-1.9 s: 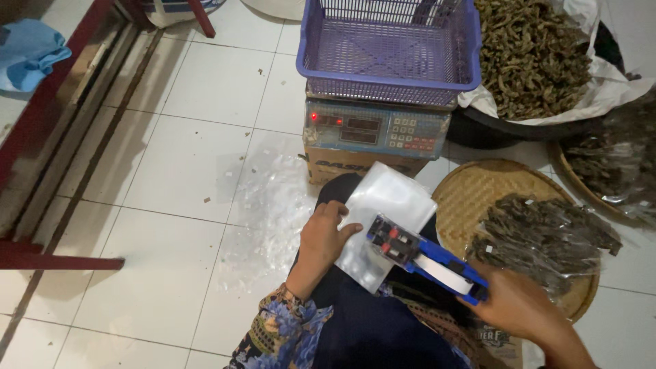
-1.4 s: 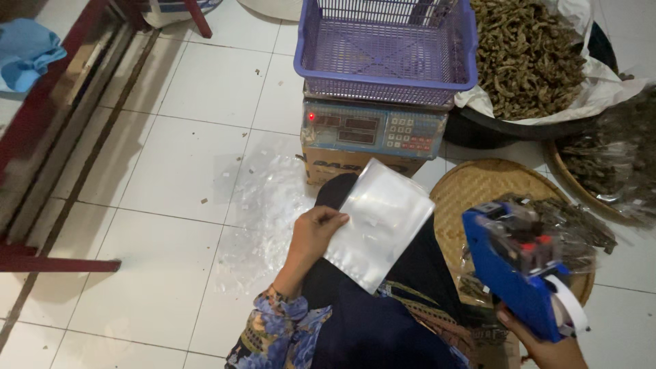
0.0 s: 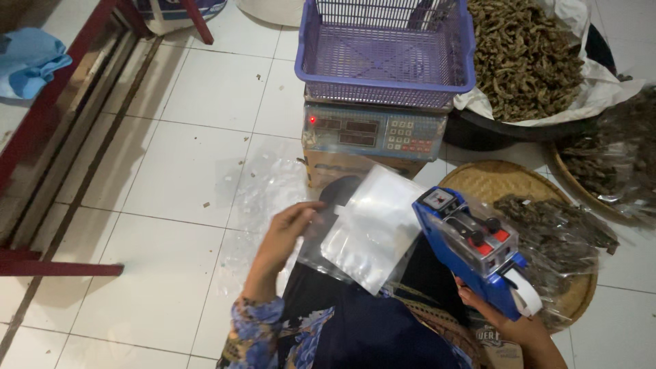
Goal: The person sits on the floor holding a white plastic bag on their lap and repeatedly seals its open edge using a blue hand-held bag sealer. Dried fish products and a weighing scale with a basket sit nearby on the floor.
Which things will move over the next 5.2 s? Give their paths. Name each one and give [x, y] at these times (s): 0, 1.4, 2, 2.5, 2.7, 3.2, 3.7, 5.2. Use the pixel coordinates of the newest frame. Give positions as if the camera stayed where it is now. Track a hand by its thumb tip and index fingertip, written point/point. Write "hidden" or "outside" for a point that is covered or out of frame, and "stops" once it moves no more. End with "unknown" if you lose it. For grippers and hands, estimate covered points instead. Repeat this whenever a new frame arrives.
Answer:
blue hand-held label gun: [475, 251] [510, 263] [434, 257] [472, 275] [506, 274] [490, 267] [421, 252] [513, 251]
clear plastic bag: hidden hidden [378, 227] [378, 227] [380, 229] [310, 218] hidden hidden
clear plastic bag: hidden hidden hidden hidden hidden hidden [381, 227] [372, 216]
left hand: [310, 215]/[319, 209] [338, 220]/[333, 220] [344, 233]/[330, 213] [353, 230]/[339, 219] [350, 226]/[338, 225] [275, 218]/[282, 220] [353, 237]/[342, 215] [335, 204]/[337, 202]
right hand: [469, 297]/[466, 276] [497, 315]/[501, 301] [450, 301]/[459, 278] [506, 328]/[512, 301] [506, 328]/[513, 298] [476, 314]/[472, 292] [455, 293]/[459, 264] [490, 302]/[494, 283]

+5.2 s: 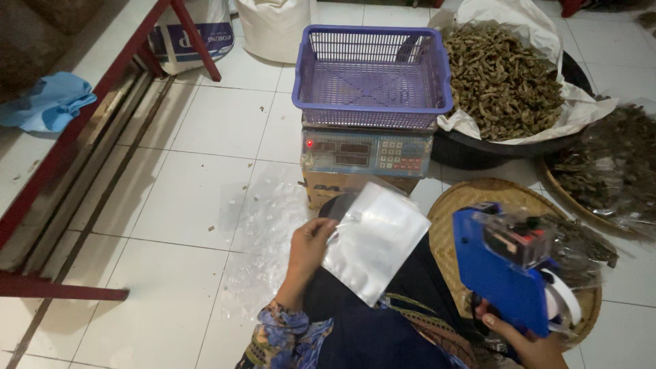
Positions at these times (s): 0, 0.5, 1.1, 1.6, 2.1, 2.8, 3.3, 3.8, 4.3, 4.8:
blue hand-held label gun: [507, 266] [519, 267] [504, 269] [431, 268] [479, 283] [485, 271] [419, 270] [505, 285] [482, 273] [423, 274]
clear plastic bag: [369, 236] [285, 228] hidden hidden hidden hidden hidden hidden hidden hidden
clear plastic bag: hidden hidden hidden hidden hidden [378, 242] [378, 242] [356, 231] hidden hidden
left hand: [333, 224]/[335, 223] [268, 226]/[271, 227] [367, 246]/[349, 225] [357, 236]/[347, 231] [356, 235]/[347, 233] [328, 246]/[319, 233] [358, 249]/[344, 239] [324, 236]/[327, 236] [344, 254]/[333, 237] [359, 250]/[344, 239]
right hand: [489, 318]/[492, 299] [489, 310]/[488, 292] [473, 309]/[477, 296] [455, 313]/[468, 282] [514, 334]/[518, 309] [478, 319]/[480, 305] [453, 311]/[461, 285] [501, 342]/[509, 316] [478, 325]/[478, 305] [453, 315]/[460, 288]

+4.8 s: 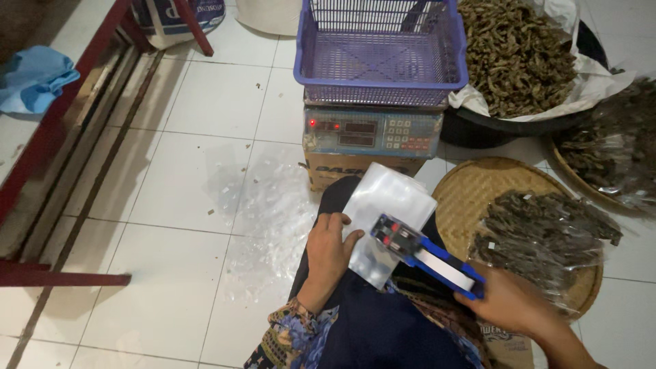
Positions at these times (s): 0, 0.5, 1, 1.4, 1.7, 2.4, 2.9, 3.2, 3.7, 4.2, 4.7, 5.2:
blue hand-held label gun: [426, 256] [516, 267] [455, 260] [426, 252] [495, 271] [494, 262] [516, 262] [528, 266] [440, 254] [472, 271] [505, 259] [422, 255]
clear plastic bag: [384, 223] [352, 214] hidden hidden hidden hidden hidden hidden hidden hidden hidden hidden
clear plastic bag: hidden hidden [384, 223] [384, 223] [385, 223] [385, 222] [289, 227] hidden hidden hidden hidden hidden
clear plastic bag: hidden hidden hidden hidden hidden hidden [383, 224] [383, 224] [383, 224] [385, 223] [298, 223] hidden
left hand: [362, 234]/[346, 222] [316, 218]/[321, 218] [362, 236]/[347, 217] [362, 233]/[346, 220] [362, 230]/[348, 226] [350, 222]/[346, 222] [270, 217]/[274, 211] [250, 221]/[233, 213] [364, 224]/[349, 207] [359, 221]/[348, 219] [270, 221]/[272, 221] [363, 231]/[351, 210]
right hand: [458, 297]/[464, 270] [504, 317]/[517, 290] [466, 304]/[473, 283] [455, 293]/[463, 265] [502, 320]/[511, 288] [496, 313]/[507, 283] [499, 313]/[503, 298] [493, 311]/[495, 295] [459, 296]/[469, 276] [508, 321]/[511, 291] [498, 305]/[504, 292] [453, 294]/[460, 264]

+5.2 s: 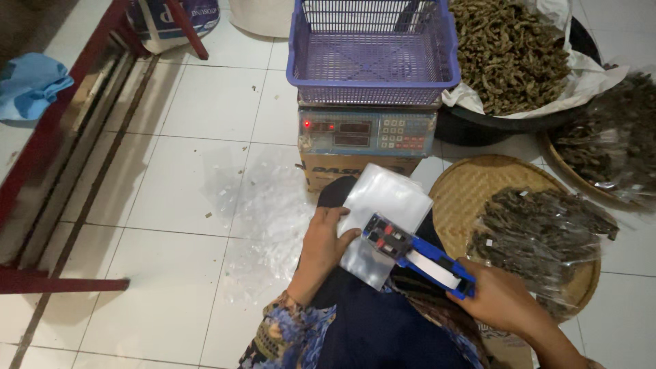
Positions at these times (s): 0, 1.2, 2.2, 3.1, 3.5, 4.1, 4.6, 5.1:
blue hand-held label gun: [418, 255] [515, 253] [412, 252] [533, 255] [490, 253] [444, 268] [533, 261] [540, 252]
clear plastic bag: hidden hidden [379, 224] [328, 221] hidden hidden hidden hidden
clear plastic bag: hidden hidden hidden hidden [376, 225] [376, 225] [377, 223] [295, 219]
left hand: [358, 233]/[346, 212] [336, 217]/[341, 209] [352, 234]/[338, 221] [297, 221]/[298, 220] [324, 230]/[310, 216] [351, 229]/[336, 225] [341, 222]/[341, 218] [274, 218]/[271, 208]
right hand: [450, 294]/[455, 263] [500, 305]/[504, 291] [446, 288]/[449, 260] [511, 309]/[519, 295] [484, 303]/[486, 280] [479, 312]/[483, 280] [518, 315]/[523, 298] [511, 302]/[513, 290]

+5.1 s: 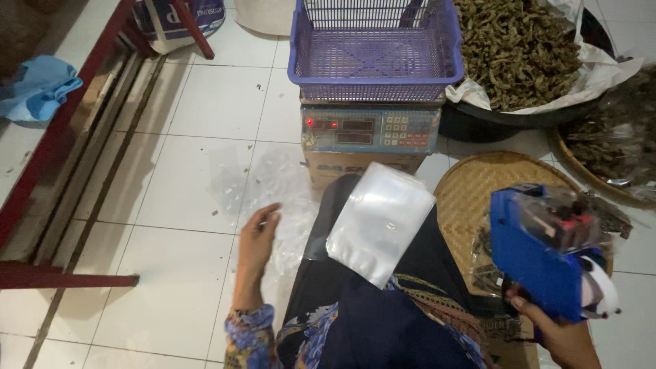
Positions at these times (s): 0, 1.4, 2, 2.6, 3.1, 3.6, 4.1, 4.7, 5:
blue hand-held label gun: [548, 251] [529, 263] [455, 247] [490, 270] [549, 257] [414, 252] [526, 267] [465, 245] [411, 241]
clear plastic bag: hidden hidden [380, 223] [384, 223] [288, 223] hidden hidden hidden hidden
left hand: [279, 217]/[276, 207] [345, 221]/[342, 220] [354, 233]/[339, 213] [356, 228]/[344, 227] [277, 212]/[254, 200] [355, 233]/[339, 214] [339, 227]/[337, 225] [359, 235]/[340, 209] [358, 231]/[343, 212]
right hand: [518, 302]/[521, 289] [525, 313]/[538, 284] [465, 295]/[473, 279] [517, 321]/[524, 295] [523, 306]/[530, 294] [445, 292]/[449, 258] [533, 320]/[549, 296] [469, 298]/[472, 277] [444, 283]/[452, 248]

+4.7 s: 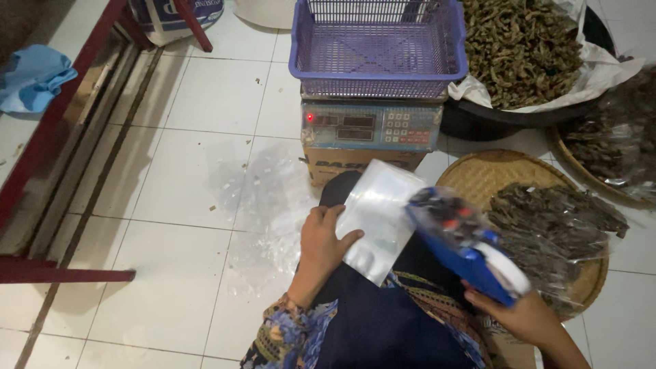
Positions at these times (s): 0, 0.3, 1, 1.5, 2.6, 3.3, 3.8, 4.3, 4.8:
blue hand-held label gun: [464, 244] [410, 239] [536, 254] [523, 253] [543, 260] [420, 245] [512, 274] [527, 260] [416, 245]
clear plastic bag: hidden hidden hidden [379, 221] [353, 210] hidden hidden hidden hidden
left hand: [358, 233]/[339, 206] [357, 228]/[342, 209] [352, 218]/[345, 219] [292, 221]/[270, 205] [324, 216]/[324, 218] [362, 222]/[348, 205] [356, 221]/[345, 220] [264, 219]/[243, 214] [358, 222]/[343, 208]
right hand: [467, 296]/[470, 275] [442, 281]/[451, 247] [523, 310]/[532, 300] [503, 304]/[506, 289] [527, 312]/[539, 294] [445, 287]/[456, 263] [529, 326]/[541, 298] [508, 307]/[515, 292] [448, 285]/[457, 250]

